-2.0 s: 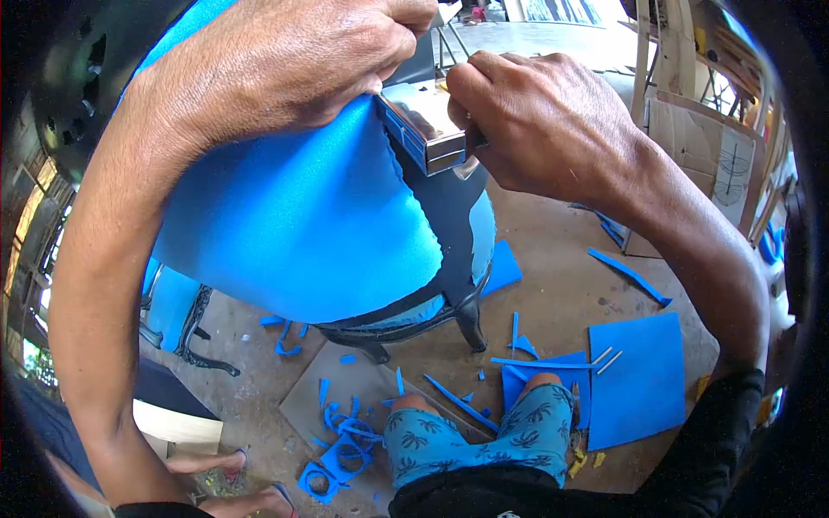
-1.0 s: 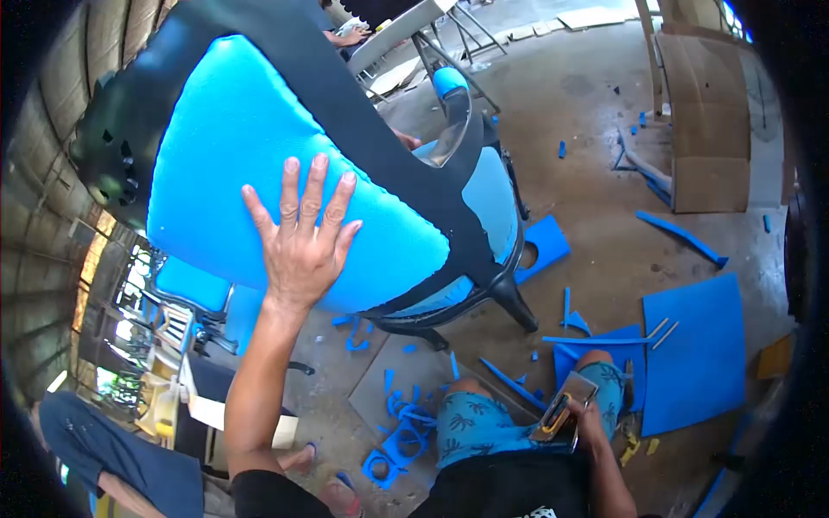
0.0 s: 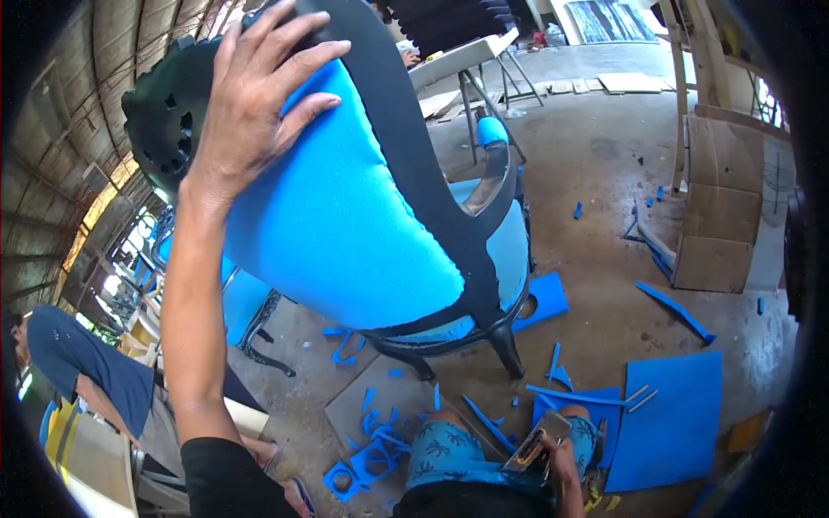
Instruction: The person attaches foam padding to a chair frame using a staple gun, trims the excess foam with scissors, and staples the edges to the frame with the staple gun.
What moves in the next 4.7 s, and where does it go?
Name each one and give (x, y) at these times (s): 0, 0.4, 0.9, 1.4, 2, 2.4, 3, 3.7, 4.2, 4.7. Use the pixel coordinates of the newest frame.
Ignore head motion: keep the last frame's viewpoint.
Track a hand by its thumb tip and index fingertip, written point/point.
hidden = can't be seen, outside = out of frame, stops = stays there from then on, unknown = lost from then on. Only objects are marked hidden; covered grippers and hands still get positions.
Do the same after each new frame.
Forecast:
chrome staple gun: (539, 442) (592, 300) (459, 73) (414, 38) (440, 48) (385, 57) (378, 58) (420, 57) (389, 79) (400, 77)
left hand: (325, 95)/(344, 45) (314, 69)/outside (314, 80)/outside (335, 78)/outside (328, 76)/outside (333, 70)/outside (331, 66)/(253, 8) (313, 84)/(281, 6) (317, 83)/(278, 10) (307, 88)/(284, 9)
right hand: (545, 436)/(544, 433) (581, 320)/(579, 299) (469, 100)/(487, 72) (453, 53)/(450, 30) (476, 64)/(472, 40) (428, 60)/(420, 40) (414, 52)/(408, 35) (455, 73)/(445, 38) (434, 80)/(431, 61) (434, 74)/(430, 57)

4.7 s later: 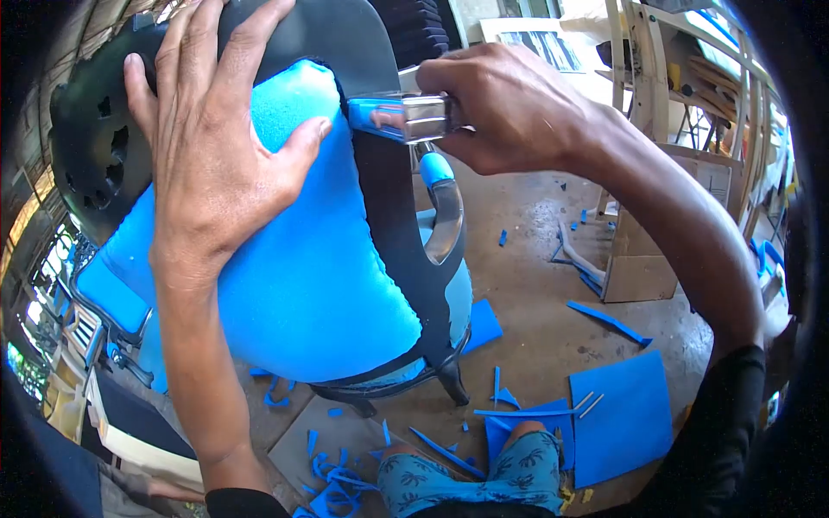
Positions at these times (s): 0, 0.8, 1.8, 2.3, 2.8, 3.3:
chrome staple gun: (404, 117) (393, 138) (416, 177) (399, 170) (409, 164) (411, 188)
left hand: (291, 114)/outside (288, 130)/(266, 19) (301, 150)/(281, 27) (301, 142)/(283, 22) (303, 136)/(287, 24) (290, 132)/(280, 26)
right hand: (447, 122)/(443, 100) (458, 146)/(453, 130) (481, 192)/(470, 166) (457, 166)/(449, 152) (457, 168)/(452, 145) (463, 187)/(465, 169)

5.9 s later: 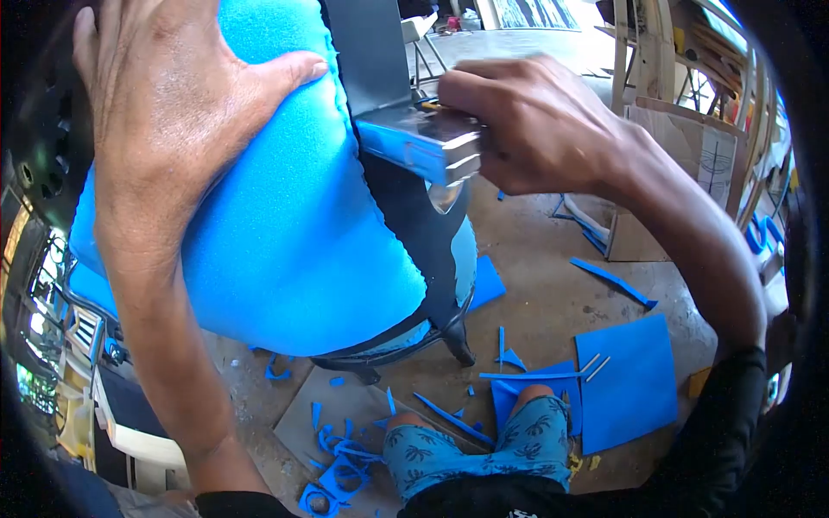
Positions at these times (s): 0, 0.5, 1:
chrome staple gun: (422, 142) (413, 163) (482, 185)
right hand: (475, 139)/(464, 109) (460, 151)/(470, 130) (516, 202)/(513, 171)

